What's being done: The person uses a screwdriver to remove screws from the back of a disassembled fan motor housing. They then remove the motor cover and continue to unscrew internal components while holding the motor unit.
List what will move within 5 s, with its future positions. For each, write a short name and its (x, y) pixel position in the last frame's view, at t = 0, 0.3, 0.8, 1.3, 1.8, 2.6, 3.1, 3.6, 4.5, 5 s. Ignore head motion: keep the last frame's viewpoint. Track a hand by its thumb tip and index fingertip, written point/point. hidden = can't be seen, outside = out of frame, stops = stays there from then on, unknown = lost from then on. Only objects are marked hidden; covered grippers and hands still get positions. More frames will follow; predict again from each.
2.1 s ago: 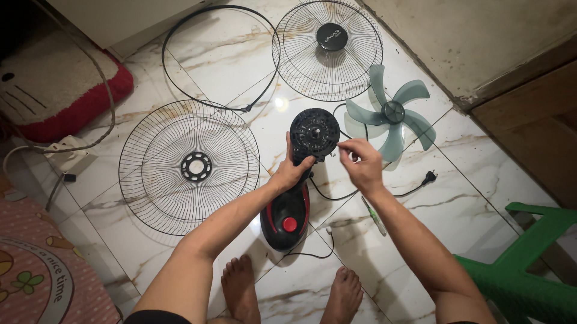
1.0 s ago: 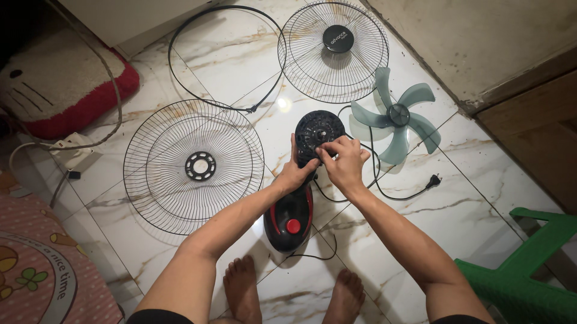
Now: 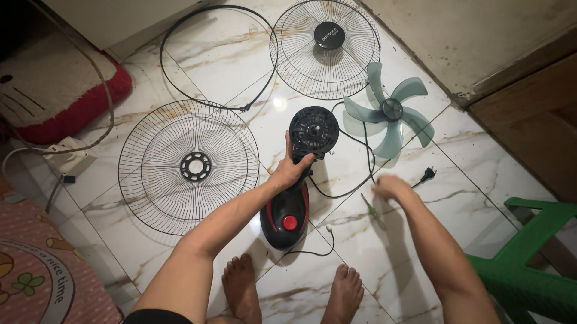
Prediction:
green and clear screwdriver: (372, 212) (372, 209) (381, 147) (328, 154) (328, 151) (316, 149) (303, 143) (312, 144) stops
right hand: (372, 188)/(378, 191) (379, 220)/(383, 216) (380, 153)/(381, 141) (330, 158)/(334, 149) (330, 155)/(334, 146) (317, 150)/(318, 145) (305, 143)/(309, 134) (312, 138)/(327, 130) (318, 135)/(330, 126) (311, 135)/(323, 131)

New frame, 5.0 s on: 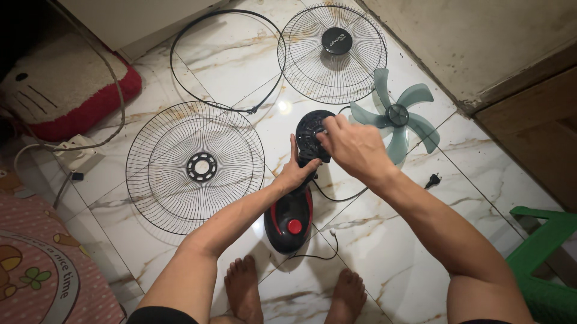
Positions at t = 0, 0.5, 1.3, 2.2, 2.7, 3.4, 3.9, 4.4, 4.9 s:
green and clear screwdriver: (325, 142) (327, 142) (323, 141) (323, 141) (323, 140) (337, 145) (336, 145) stops
left hand: (319, 162)/(287, 134) (319, 163)/(288, 136) (320, 163)/(289, 135) (321, 171)/(284, 137) (318, 172)/(283, 138) (326, 168)/(283, 139) (327, 169)/(283, 140) (326, 171)/(283, 140) (326, 174)/(285, 141)
right hand: (320, 137)/(332, 135) (322, 144)/(339, 140) (318, 141)/(336, 139) (326, 157)/(321, 149) (320, 138)/(339, 143) (345, 151)/(342, 142) (341, 149)/(339, 144) (332, 147)/(349, 150) (340, 152)/(338, 147)

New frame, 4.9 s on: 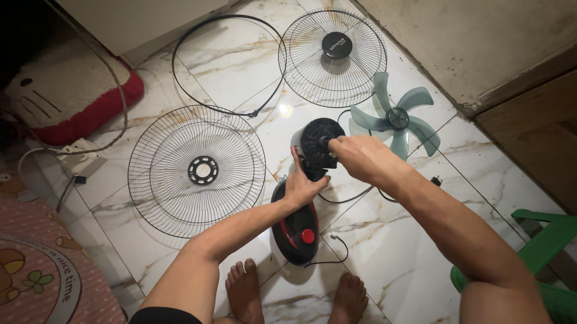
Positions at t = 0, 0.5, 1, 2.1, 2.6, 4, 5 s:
green and clear screwdriver: (334, 151) (334, 152) (333, 151) (334, 152) (371, 155) hidden (361, 184)
small metal screw: hidden hidden hidden hidden (340, 159) (341, 160) (321, 125)
left hand: (327, 179)/(287, 146) (328, 179)/(286, 147) (323, 175)/(281, 147) (323, 180)/(285, 147) (315, 182)/(280, 149) (314, 181)/(296, 152) (309, 181)/(289, 148)
right hand: (341, 157)/(339, 152) (336, 157)/(344, 154) (331, 155)/(344, 151) (329, 157)/(341, 155) (372, 163)/(369, 153) (341, 165)/(344, 163) (323, 130)/(323, 124)

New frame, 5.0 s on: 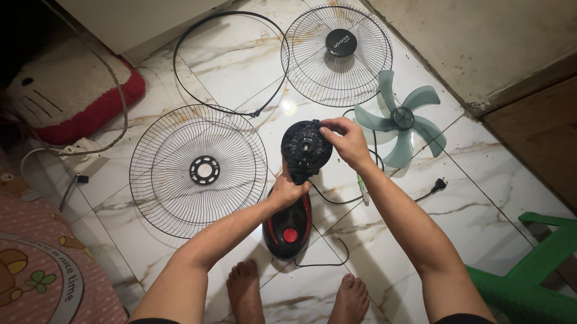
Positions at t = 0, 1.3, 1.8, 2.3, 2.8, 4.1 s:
small metal screw: (320, 126) (323, 127) (323, 126) (324, 126) (334, 123) (326, 148)
left hand: (308, 183)/(288, 149) (311, 184)/(278, 149) stops
right hand: (322, 132)/(322, 124) (326, 131)/(324, 126) (325, 131)/(323, 125) (329, 130)/(324, 125) (338, 127)/(336, 121) (329, 153)/(329, 147)

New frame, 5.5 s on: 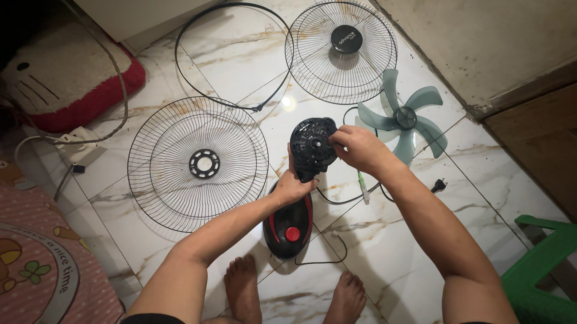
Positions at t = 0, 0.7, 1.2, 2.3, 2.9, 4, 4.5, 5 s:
green and clear screwdriver: (363, 185) (363, 185) (363, 185) (363, 185) (362, 181) (356, 149) (353, 147) (344, 143)
left hand: (316, 181)/(284, 145) (316, 182)/(296, 150) (314, 181)/(287, 146) (314, 182)/(280, 144) (316, 180)/(293, 146) (315, 179)/(283, 142) stops
right hand: (334, 148)/(332, 144) (332, 152)/(328, 146) (333, 152)/(326, 143) (331, 146)/(334, 136) (360, 176)/(368, 171) (360, 154)/(364, 145) (356, 152)/(361, 144) (350, 147)/(341, 142)

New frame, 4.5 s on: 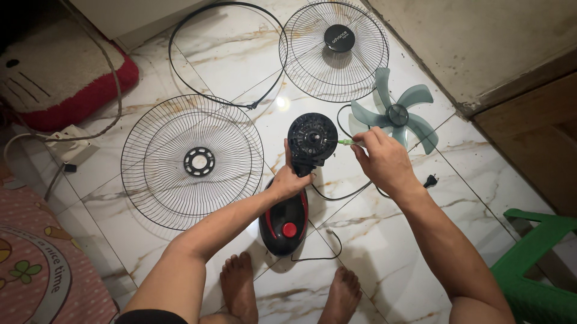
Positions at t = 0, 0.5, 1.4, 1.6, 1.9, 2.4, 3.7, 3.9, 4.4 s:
green and clear screwdriver: (350, 142) (341, 138) (337, 133) (336, 135) (336, 132) (337, 134) (337, 138) (332, 138) (330, 141)
right hand: (353, 148)/(357, 140) (347, 143)/(338, 139) (334, 134)/(345, 126) (333, 135)/(345, 126) (332, 132)/(343, 123) (338, 134)/(347, 124) (340, 137)/(345, 138) (338, 139)/(340, 140) (329, 143)/(343, 143)

